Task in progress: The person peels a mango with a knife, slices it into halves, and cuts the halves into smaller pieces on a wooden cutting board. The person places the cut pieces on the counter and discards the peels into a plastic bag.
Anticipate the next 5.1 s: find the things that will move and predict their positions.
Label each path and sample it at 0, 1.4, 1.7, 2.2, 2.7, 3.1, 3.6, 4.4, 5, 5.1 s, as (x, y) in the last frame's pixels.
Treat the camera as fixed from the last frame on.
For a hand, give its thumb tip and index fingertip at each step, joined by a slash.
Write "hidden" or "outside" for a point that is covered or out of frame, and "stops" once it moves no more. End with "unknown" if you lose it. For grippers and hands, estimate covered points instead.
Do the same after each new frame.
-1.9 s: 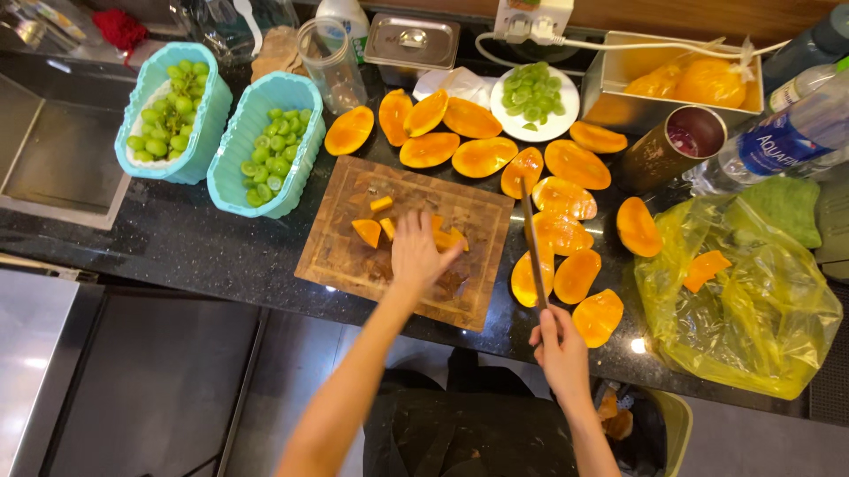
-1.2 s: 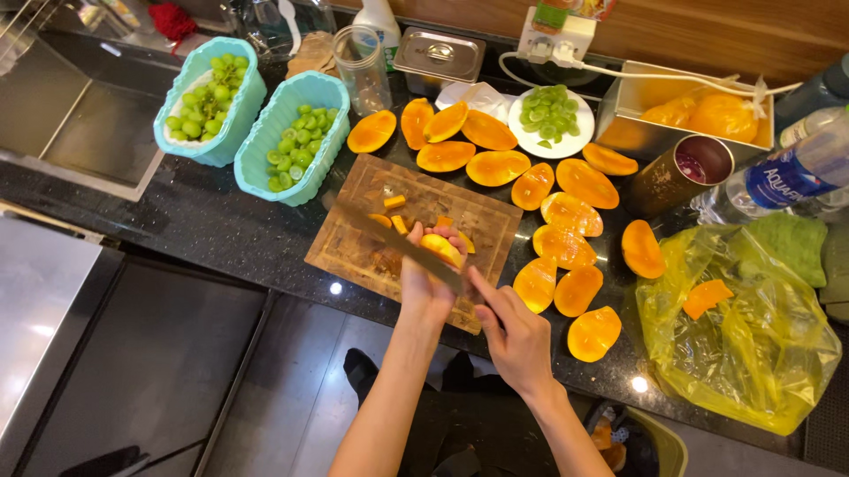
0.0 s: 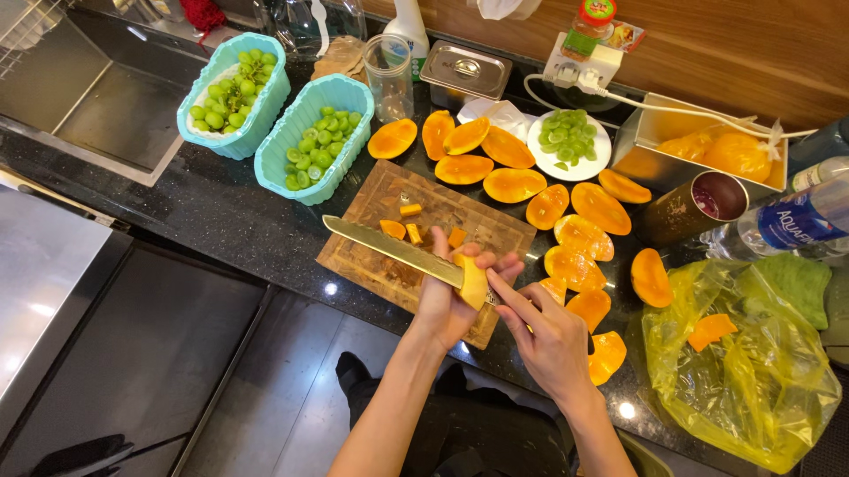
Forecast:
long serrated knife with black handle: (414, 257) (430, 247) (481, 246) (461, 287) (482, 317) (758, 347) (609, 263) (699, 300) (486, 258) (499, 251)
thick mango slice: (472, 281) (460, 288) (445, 262) (432, 249) (427, 252) (435, 249) (431, 257) stops
strip of yellow mango peel: hidden (472, 289) (491, 289) (480, 326) (502, 352) (774, 380) (740, 384) stops
triangular mango wedge: (393, 229) (393, 229) (393, 229) (393, 229) (393, 229) (393, 229) (393, 229) (393, 229) (409, 233) (431, 243)
left hand: (428, 226)/(467, 256) (469, 295)/(470, 266) (448, 273)/(438, 254) (427, 259)/(424, 246) (426, 260)/(416, 240) (443, 262)/(437, 241) (498, 273)/(487, 238) (521, 246)/(516, 233) (420, 254)/(398, 218) (441, 271)/(418, 223)
right hand: (496, 310)/(493, 274) (507, 302)/(499, 271) (510, 295)/(505, 283) (498, 328)/(496, 326) (526, 359)/(521, 359) (771, 391)/(746, 391) (614, 324)/(599, 311) (692, 366)/(681, 346) (510, 314)/(498, 297) (519, 313)/(503, 295)

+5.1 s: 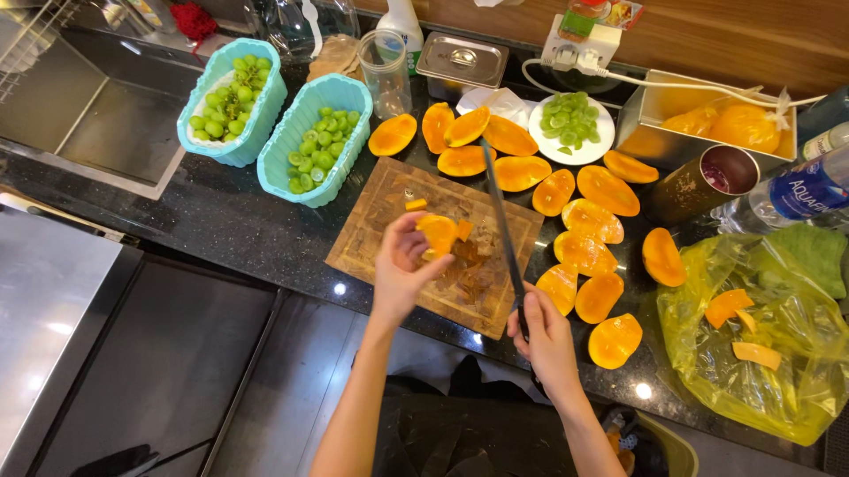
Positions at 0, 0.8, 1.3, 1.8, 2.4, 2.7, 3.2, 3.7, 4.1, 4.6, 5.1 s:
long serrated knife with black handle: (505, 238) (518, 219) (412, 270) (410, 273) (415, 260) (430, 249) (439, 240) (502, 274) (519, 263) stops
triangular mango wedge: (436, 235) (471, 259) (466, 264) (463, 268) (466, 273) (477, 277) (480, 278) (456, 277) (494, 241) stops
left hand: (449, 261)/(422, 216) (443, 230)/(484, 221) (400, 220)/(492, 232) (384, 230)/(486, 234) (393, 246)/(479, 238) (398, 253)/(484, 243) (415, 266)/(478, 255) (469, 270)/(463, 264) (494, 247)/(494, 229) (492, 244)/(488, 225) (496, 252)/(493, 230)
right hand: (529, 298)/(512, 282) (553, 293)/(531, 276) (489, 315)/(476, 284) (483, 315)/(476, 279) (482, 311)/(484, 274) (492, 302)/(496, 266) (492, 290)/(502, 279) (521, 295)/(510, 287) (543, 305)/(553, 292) (530, 309)/(552, 289) (530, 313)/(552, 298)

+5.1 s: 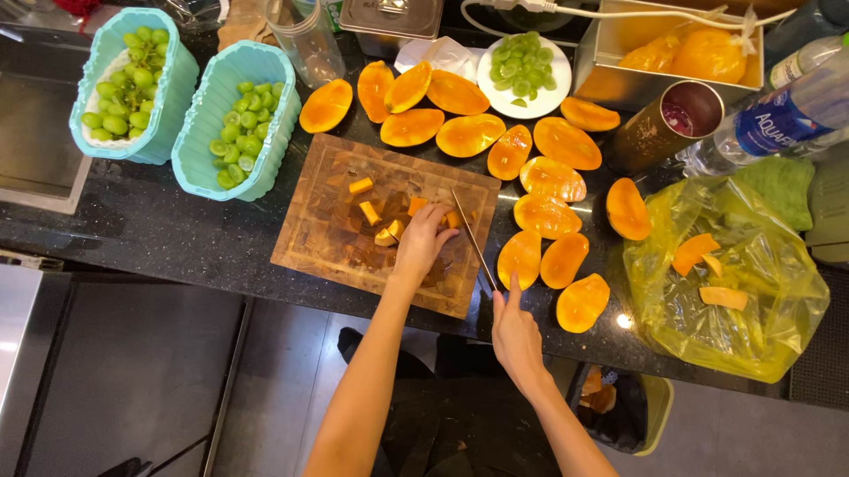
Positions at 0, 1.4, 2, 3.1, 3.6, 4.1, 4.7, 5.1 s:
long serrated knife with black handle: (478, 248) (466, 247) (547, 253) (493, 249) (459, 259) (445, 235) (425, 231) (453, 258)
triangular mango wedge: (451, 220) (445, 226) (433, 213) (429, 195) (428, 178) (425, 180) (415, 175) (409, 178)
left hand: (455, 233)/(449, 209) (444, 233)/(442, 221) (492, 221)/(458, 204) (431, 204)/(425, 198) (439, 204)/(435, 190) (427, 188)/(423, 171) (422, 175)/(415, 167) (394, 166)/(413, 178)
right hand: (496, 296)/(519, 275) (484, 292)/(511, 269) (562, 316)/(580, 293) (511, 291)/(516, 302) (473, 299)/(480, 312) (444, 278)/(445, 287) (414, 276)/(422, 285) (460, 308)/(468, 305)

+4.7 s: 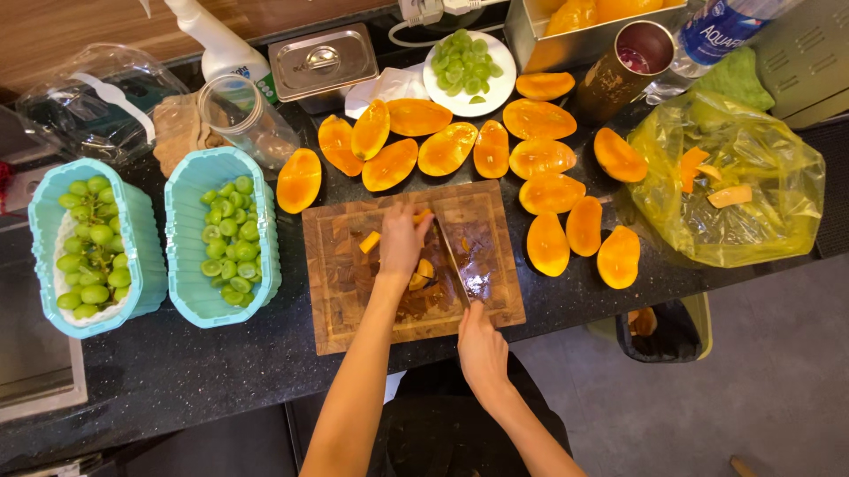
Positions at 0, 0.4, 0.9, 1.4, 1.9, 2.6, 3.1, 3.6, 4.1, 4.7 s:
long serrated knife with black handle: (454, 265) (494, 280) (479, 278) (689, 233) outside (776, 126) (637, 172) (809, 159) (787, 134) (527, 182)
orange mango peel scrap: hidden (423, 259) (446, 246) (593, 216) (752, 211) stops
left hand: (429, 215)/(419, 210) (399, 217)/(419, 220) (439, 255)/(433, 239) (583, 205)/(580, 188) (758, 166)/(739, 163) (460, 260)/(449, 236) (434, 238)/(421, 233) (654, 240)/(656, 218) (534, 206)/(530, 204) (385, 240)/(379, 224)
right hand: (464, 312)/(474, 317) (524, 325)/(528, 317) (522, 312)/(524, 313) (742, 280)/(760, 263) outside (781, 202)/(785, 195) (641, 242)/(647, 238) (751, 241)/(752, 251) (774, 216)/(767, 227) (545, 241)/(544, 252)

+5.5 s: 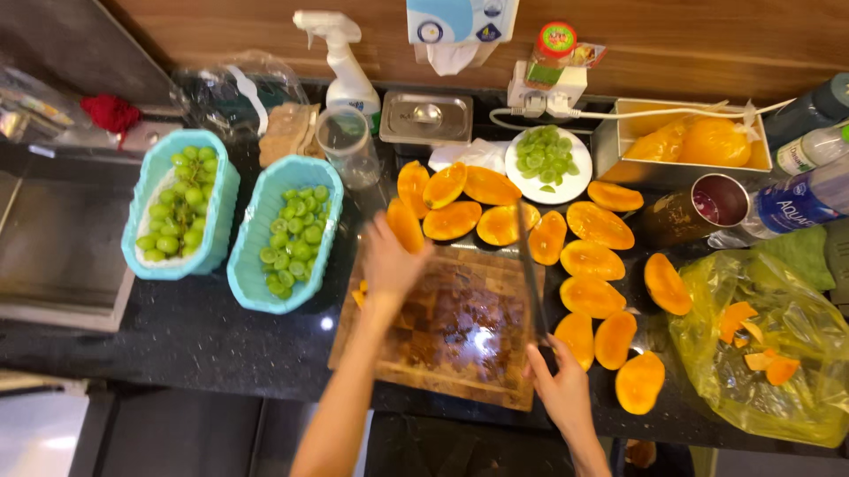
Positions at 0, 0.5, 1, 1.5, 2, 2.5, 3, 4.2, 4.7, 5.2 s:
long serrated knife with black handle: (532, 285) (515, 298) (516, 311) (490, 293) (503, 320) (503, 321) (510, 332) (497, 344) (467, 336) (451, 318)
mango half: (405, 225) (476, 311) (476, 300) (480, 302) (473, 302) (474, 303) (467, 302) stops
left hand: (426, 250)/(380, 223) (487, 320)/(464, 263) (477, 329)/(465, 283) (480, 330)/(466, 285) (481, 329)/(462, 285) (479, 330)/(462, 286) (474, 334)/(445, 291) (465, 329)/(439, 293) (449, 326)/(431, 302) (444, 328)/(430, 301)
right hand: (529, 349)/(530, 350) (531, 343)/(535, 353) (544, 359)/(561, 369) (518, 334)/(535, 341) (535, 366)/(554, 375) (532, 364)/(551, 372) (546, 381)/(566, 391) (534, 392)/(554, 399) (499, 377)/(519, 382) (482, 361)/(499, 367)

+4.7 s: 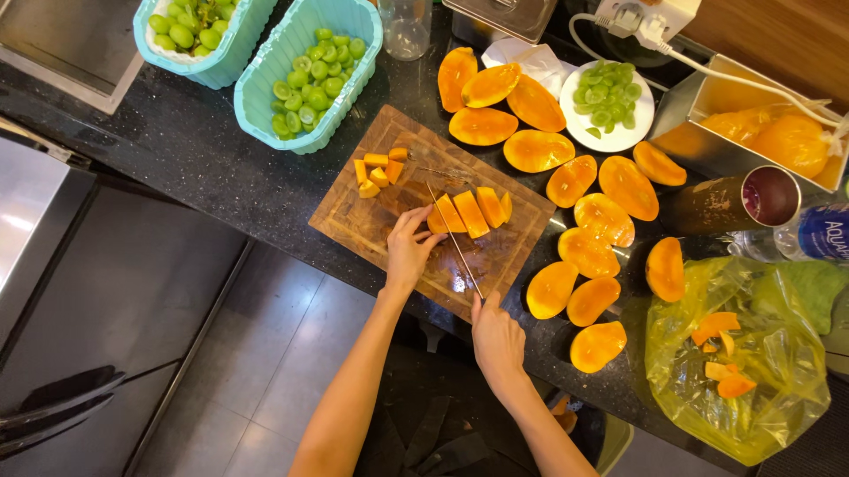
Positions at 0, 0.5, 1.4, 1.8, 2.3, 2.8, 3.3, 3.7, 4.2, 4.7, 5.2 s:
long serrated knife with black handle: (458, 249) (447, 228) (505, 206) (445, 259) (458, 351) (412, 301) (354, 247) (406, 230) (458, 249) (451, 265) (450, 271)
thick mango slice: (450, 215) (450, 215) (451, 224) (458, 239) (501, 296) (489, 301) (429, 307) (449, 292) (431, 220) stops
strip of yellow mango peel: hidden hidden hidden hidden hidden hidden (438, 315) (454, 299) (469, 301) (461, 311) (455, 311)
mango end piece: (435, 221) (435, 219) (387, 135) stops
left hand: (443, 233)/(432, 204) (438, 233)/(432, 202) (461, 242)/(445, 201) (441, 211)/(459, 217) (479, 262)/(496, 271) (451, 256)/(477, 282) (355, 233)/(474, 243) (442, 280)/(457, 267) (438, 227)/(430, 194) (424, 231)/(427, 218) (426, 238)/(427, 224)
right hand: (474, 297)/(491, 308) (463, 279)/(478, 290) (490, 278)/(491, 262) (504, 309)/(508, 269) (551, 360)/(538, 331) (522, 346)/(517, 309) (464, 312)/(454, 273) (476, 303)/(476, 279) (488, 312)/(483, 298) (477, 325)/(473, 315) (475, 324)/(474, 312)

